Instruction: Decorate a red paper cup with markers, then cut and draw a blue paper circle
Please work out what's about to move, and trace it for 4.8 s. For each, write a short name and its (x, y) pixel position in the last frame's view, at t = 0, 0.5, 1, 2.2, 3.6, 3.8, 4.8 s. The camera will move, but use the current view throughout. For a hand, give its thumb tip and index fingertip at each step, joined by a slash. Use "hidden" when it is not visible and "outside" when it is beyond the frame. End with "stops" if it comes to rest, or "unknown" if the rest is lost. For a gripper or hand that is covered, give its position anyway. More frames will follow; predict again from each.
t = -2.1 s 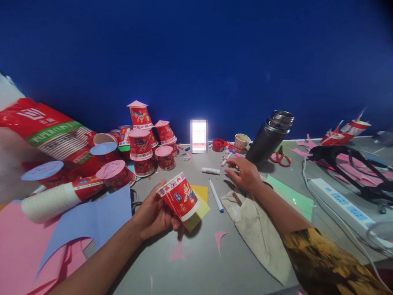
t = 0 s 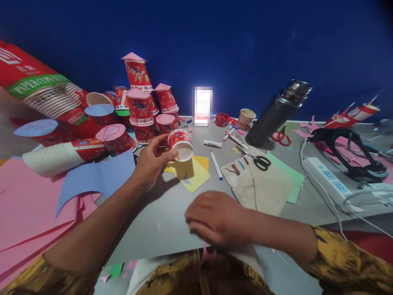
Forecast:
red paper cup: (181, 145) (179, 147) (183, 153) (184, 154) (178, 137) (180, 146) (182, 148)
pale yellow paper sheet: (192, 175) (180, 188) (180, 190) (187, 189) (191, 164) (204, 170) (197, 178)
small blue paper scrap: (187, 180) (187, 180) (181, 197) hidden hidden hidden hidden
left hand: (180, 150)/(173, 137) (178, 149)/(176, 142) (176, 148)/(182, 146) (178, 151)/(182, 148) (166, 136)/(170, 133) (169, 142)/(174, 139) (184, 160)/(175, 136)
right hand: (186, 230)/(185, 219) (190, 222)/(190, 213) (184, 219)/(184, 205) (202, 193)/(202, 186) (208, 171)/(202, 162) (220, 177)/(214, 167) (211, 179)/(210, 180)

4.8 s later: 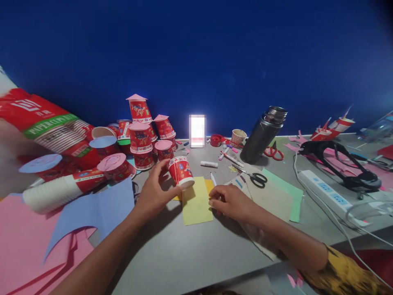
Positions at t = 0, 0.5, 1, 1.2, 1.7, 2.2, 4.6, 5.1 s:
red paper cup: (181, 172) (164, 168) stops
pale yellow paper sheet: (196, 202) (196, 200) (196, 200) (196, 200) (192, 199) (198, 182) hidden hidden
blue paper sheet: (92, 211) (92, 211) (92, 211) (92, 211) (93, 212) hidden (199, 210) (192, 215)
left hand: (183, 184)/(174, 161) (163, 180)/(167, 161) (165, 188)/(152, 156) (154, 216)/(136, 179) (112, 226)/(110, 215) unknown
right hand: (211, 202)/(210, 202) (209, 191)/(208, 194) (206, 194)/(205, 197) (205, 199)/(203, 197) (196, 221)/(200, 215) (209, 185)/(206, 186) (236, 178)/(240, 182) (212, 208)/(212, 206)

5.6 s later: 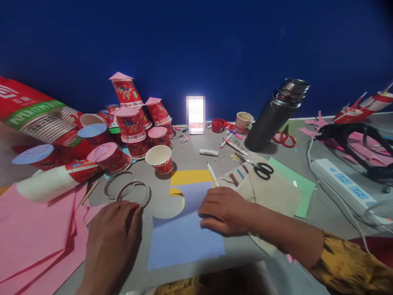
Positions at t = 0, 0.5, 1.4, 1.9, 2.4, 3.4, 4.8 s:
blue paper sheet: (184, 232) (204, 225) (200, 217) stops
thin cardboard ring: (133, 195) (188, 188) (199, 192) (198, 191) (199, 191) (195, 193) (195, 193)
left hand: (139, 210)/(138, 209) (187, 205)/(192, 205) (191, 209)/(200, 206) (193, 207)/(200, 203) (177, 203)/(180, 202) (191, 209)/(195, 210) (196, 223)/(203, 211)
right hand: (199, 224)/(202, 217) (202, 215)/(202, 205) (214, 231)/(219, 235) (213, 228)/(219, 234) (214, 231)/(215, 235) (213, 224)/(211, 232) (222, 182)/(210, 181)

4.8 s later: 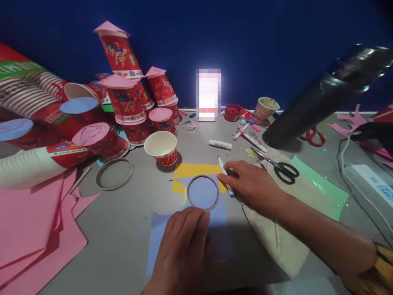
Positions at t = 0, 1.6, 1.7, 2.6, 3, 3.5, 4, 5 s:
white marker with blue end: (225, 175) (218, 181) (213, 184) (219, 185) (229, 172) (233, 157) stops
white marker with red tip: (253, 141) (253, 141) (253, 141) (253, 141) (253, 141) (246, 136) (234, 169) (212, 182)
right hand: (233, 180)/(219, 178) (237, 183)/(222, 175) (235, 179)/(222, 173) (213, 185)/(213, 183) (227, 177)/(220, 173) (252, 139)/(253, 139) (232, 171)/(232, 161) (205, 185)/(205, 186)

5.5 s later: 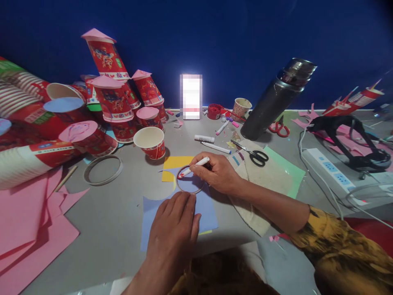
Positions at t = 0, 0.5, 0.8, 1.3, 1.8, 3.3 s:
white marker with red tip: (195, 167) (197, 171) (199, 168) (178, 154) (190, 175) (222, 135)
left hand: (194, 209)/(197, 196) (194, 209)/(196, 197) (193, 210)/(196, 197) (193, 210)/(196, 197) (193, 211)/(195, 198) (192, 186)/(186, 160)
right hand: (189, 168)/(191, 170) (189, 165)/(197, 174) (191, 162)/(201, 171) (179, 159)/(181, 159) (183, 177)/(185, 174) (220, 152)/(221, 143)

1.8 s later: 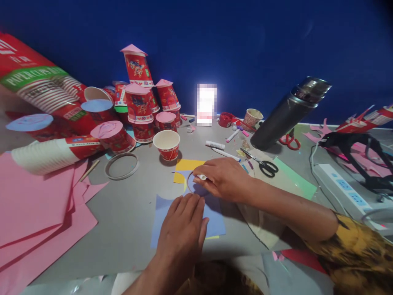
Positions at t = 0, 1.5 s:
white marker with red tip: (201, 178) (233, 142)
left hand: (202, 213)/(205, 201) (202, 189)/(197, 164)
right hand: (195, 180)/(197, 177) (230, 159)/(231, 150)

